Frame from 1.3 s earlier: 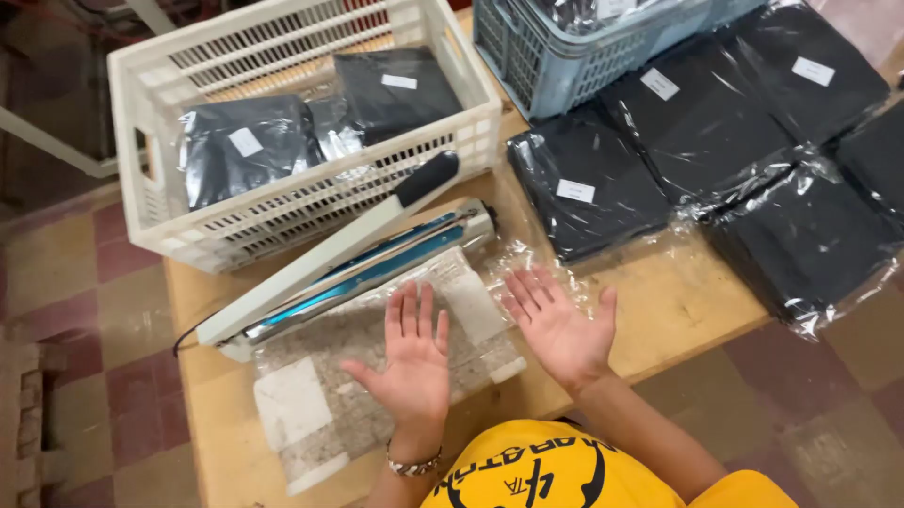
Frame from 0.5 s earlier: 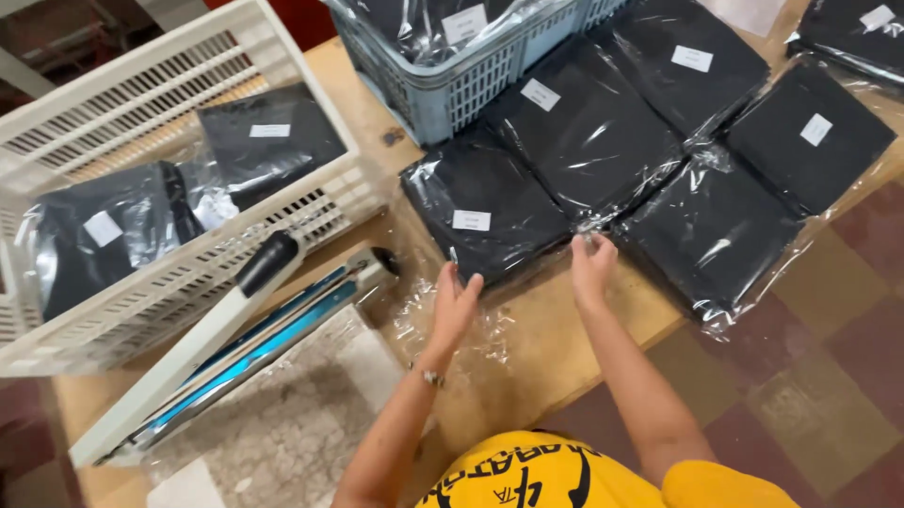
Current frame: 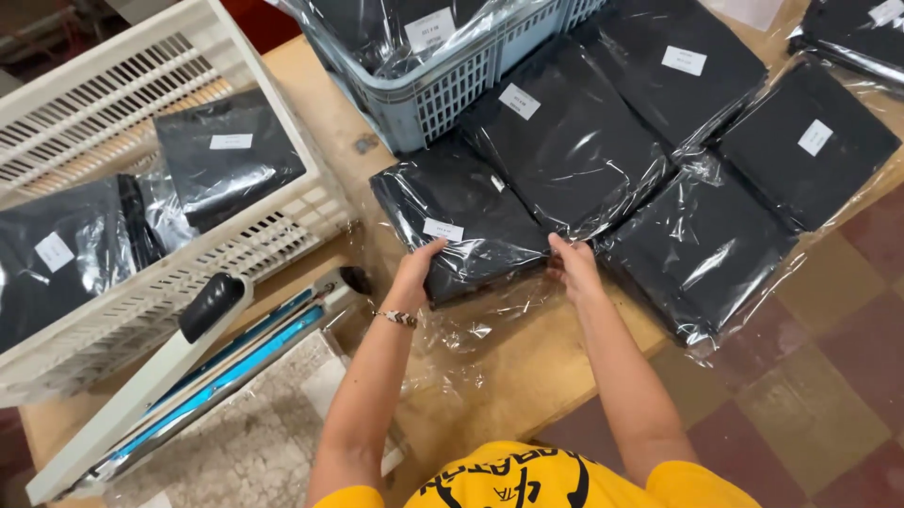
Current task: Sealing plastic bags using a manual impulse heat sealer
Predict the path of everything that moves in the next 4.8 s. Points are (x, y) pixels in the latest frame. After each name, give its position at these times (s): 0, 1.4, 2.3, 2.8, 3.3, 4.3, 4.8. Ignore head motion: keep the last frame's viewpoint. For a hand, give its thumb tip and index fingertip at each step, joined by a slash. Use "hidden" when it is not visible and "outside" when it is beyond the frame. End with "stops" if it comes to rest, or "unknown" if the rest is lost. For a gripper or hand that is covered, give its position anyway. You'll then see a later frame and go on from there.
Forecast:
black pack in clear plastic bag with white label: (459, 219) outside (278, 494) outside (276, 498) (267, 486) (263, 488)
left hand: (455, 233)/(436, 250) outside (146, 431)/(159, 436) (116, 445)/(135, 454) (122, 447)/(129, 450) (132, 451)/(121, 450) (120, 454)/(103, 454)
right hand: (549, 233)/(560, 241) (272, 494)/(269, 462) (274, 342)/(291, 334) (262, 328)/(269, 323) (282, 309)/(289, 308) stops

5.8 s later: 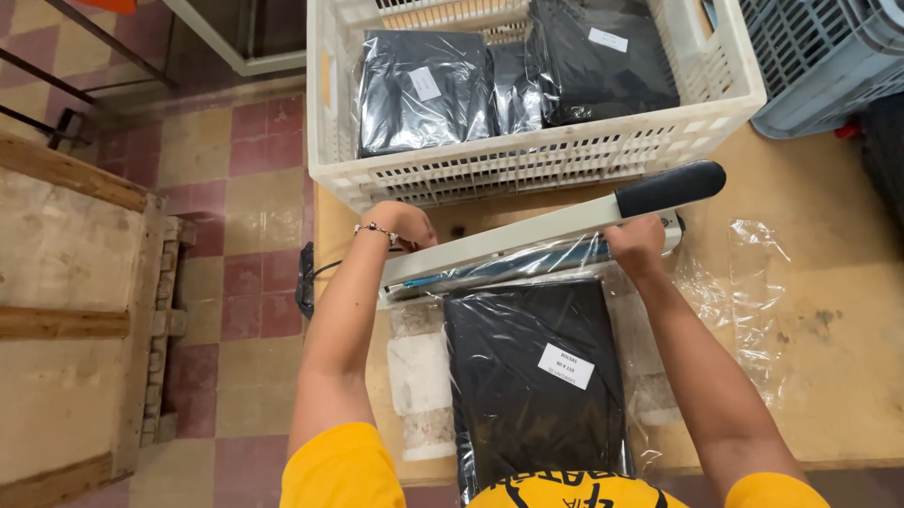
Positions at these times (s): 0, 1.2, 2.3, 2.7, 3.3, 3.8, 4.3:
black pack in clear plastic bag with white label: (537, 384) (533, 383) (529, 377) (526, 376) (522, 369) (523, 361) (520, 349)
impulse heat sealer with black-handled lever: (544, 236) (544, 236) (544, 236) (544, 236) (523, 243) (508, 252) (511, 251)
left hand: (444, 248)/(434, 242) (430, 294)/(429, 306) (414, 291)/(413, 299) (419, 285)/(414, 296) (411, 291)/(411, 301) (425, 299)/(424, 317) (473, 352)/(440, 358)
right hand: (611, 229)/(620, 241) (600, 244)/(603, 244) (590, 241)/(596, 241) (589, 239)/(603, 240) (528, 213)/(560, 205) (540, 229)/(547, 213) (542, 224)/(550, 215)

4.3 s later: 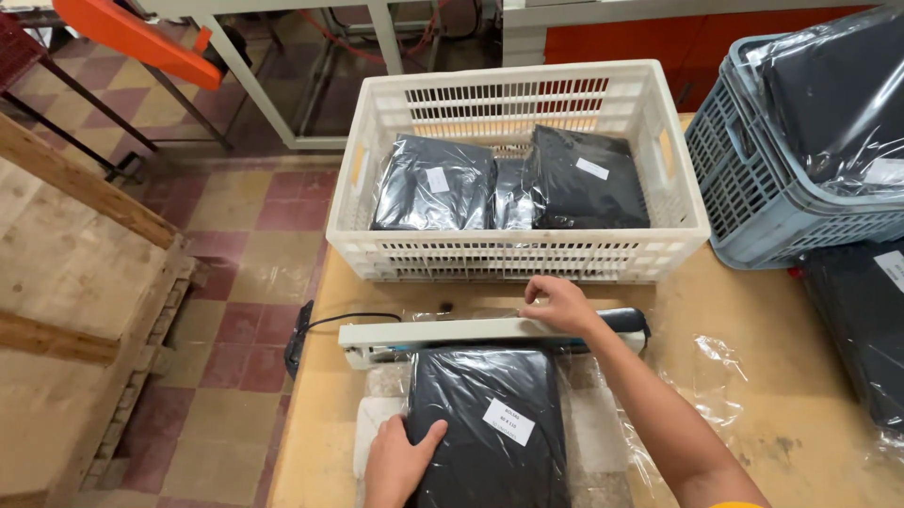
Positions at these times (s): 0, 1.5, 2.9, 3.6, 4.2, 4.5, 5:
black pack in clear plastic bag with white label: (487, 428) (490, 445) (493, 460) (502, 499) (481, 490) (472, 484) (481, 467)
impulse heat sealer with black-handled lever: (492, 332) (490, 332) (492, 308) stops
clear plastic offcut strip: hidden hidden hidden (393, 396) (525, 389) (684, 425) (686, 432)
left hand: (442, 422)/(410, 426) (479, 429)/(445, 421) (460, 443)/(431, 417) outside/(436, 482) outside/(415, 482) outside/(401, 473) outside/(398, 487)
right hand: (522, 311)/(531, 304) (520, 313)/(530, 306) (505, 302)/(509, 292) (385, 411)/(388, 406) (555, 401)/(581, 428) (685, 447)/(714, 384) outside/(548, 500)

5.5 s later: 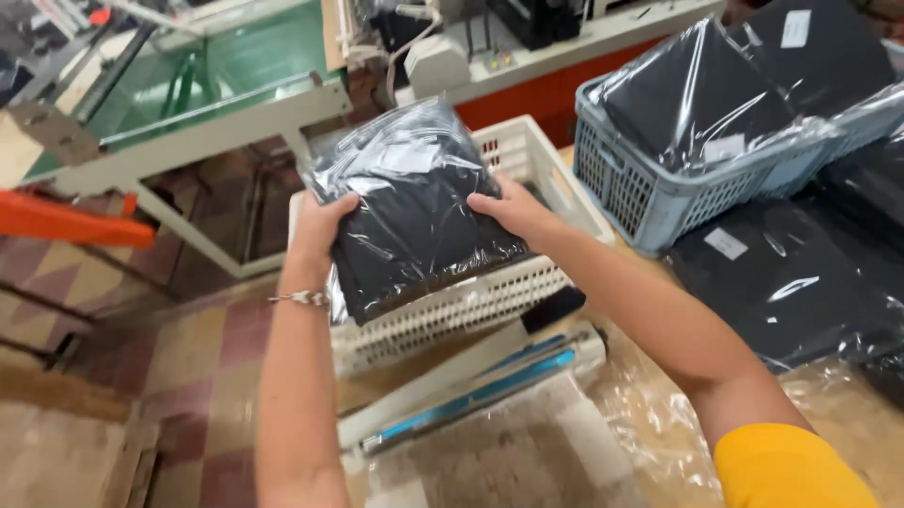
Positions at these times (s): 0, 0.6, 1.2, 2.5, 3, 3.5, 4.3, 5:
black pack in clear plastic bag with white label: (417, 219) (441, 247) (452, 239) stops
black pack in clear plastic bag with white label: (777, 285) (789, 282) (800, 286) (820, 361) outside outside outside outside
left hand: (359, 197)/(343, 188) (402, 247)/(391, 233) (789, 312)/(843, 301) (806, 379)/(778, 323) outside/(432, 473) (399, 435)/(400, 435) (366, 426)/(364, 425) (397, 443)/(389, 447)
right hand: (457, 206)/(468, 188) (733, 262)/(733, 254) (728, 387)/(710, 386) (824, 401)/(841, 383) (594, 464)/(587, 434) (515, 423)/(523, 390) (519, 355)/(521, 355) (531, 351)/(528, 358)

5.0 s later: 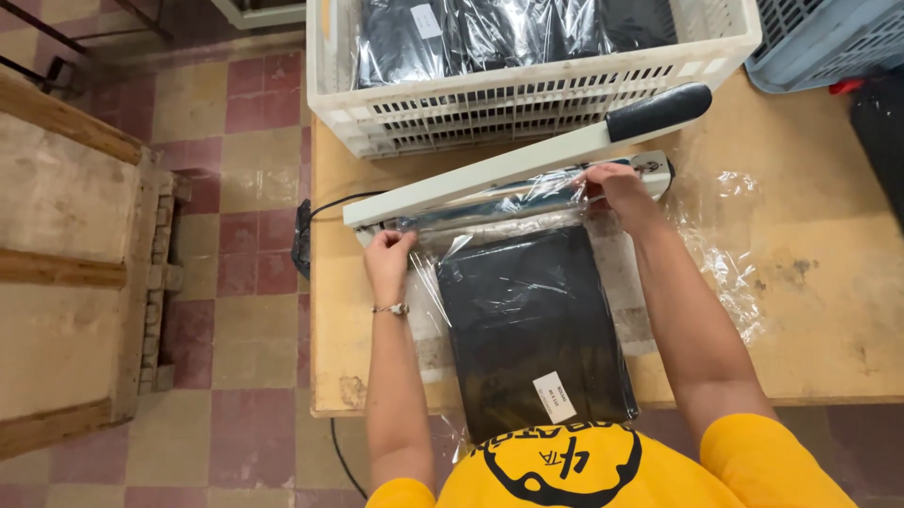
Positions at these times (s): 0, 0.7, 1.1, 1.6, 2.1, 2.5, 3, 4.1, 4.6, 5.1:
black pack in clear plastic bag with white label: (534, 332) (531, 331) (529, 312) (527, 310) (525, 307) (537, 308) (531, 308) (525, 299) stops
impulse heat sealer with black-handled lever: (520, 167) (520, 167) (520, 167) (520, 167) (520, 167) (520, 167) (511, 183) (512, 191) stops
left hand: (415, 235)/(406, 236) (419, 259)/(418, 262) (407, 228)/(403, 232) (409, 223)/(402, 230) (404, 221)/(398, 230) (513, 258)/(490, 232) (582, 283)/(556, 226) (463, 311)/(414, 296) (434, 302)/(440, 306) (439, 282)/(430, 293)
right hand: (585, 171)/(578, 179) (569, 201)/(574, 203) (577, 176)/(581, 172) (583, 169)/(591, 170) (577, 169)/(588, 176) (570, 164)/(583, 167) (530, 149)/(558, 154) (537, 172)/(551, 162) stops

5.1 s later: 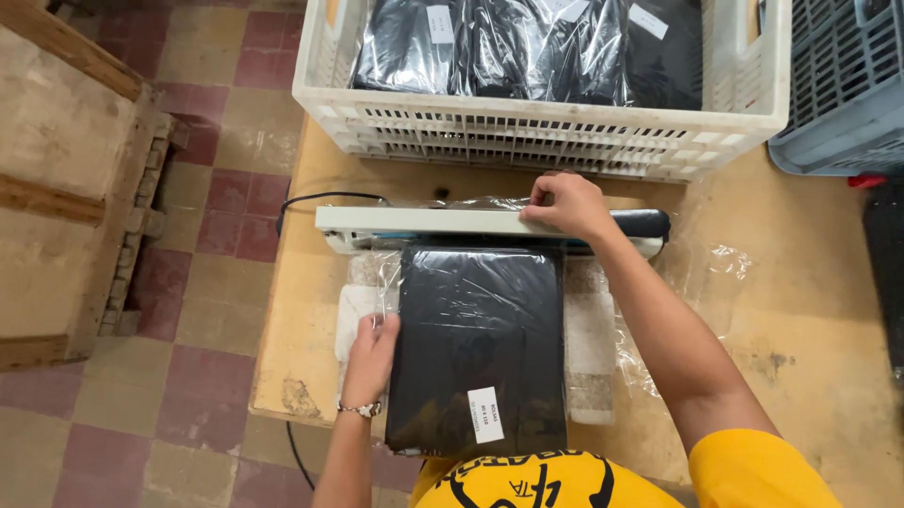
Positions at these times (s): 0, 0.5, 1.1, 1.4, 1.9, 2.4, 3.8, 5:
black pack in clear plastic bag with white label: (541, 48) (541, 48) (541, 48) (541, 48) (541, 48) (541, 48) (472, 385) (452, 162)
black pack in clear plastic bag with white label: (480, 350) (483, 347) (481, 345) (482, 344) (482, 344) (482, 348) (472, 385) (448, 170)
left hand: (394, 314)/(387, 319) (455, 313)/(416, 314) (453, 315)/(436, 303) (452, 306)/(435, 297) (452, 308)/(432, 303) (445, 306)/(427, 305) (425, 375)/(415, 332) (336, 68)/(317, 25)
right hand: (522, 212)/(535, 209) (520, 214)/(533, 209) (519, 213)/(531, 207) (520, 211)/(531, 208) (522, 211)/(534, 206) (521, 212)/(534, 206) (507, 283)/(501, 278) (502, 262)/(542, 217)

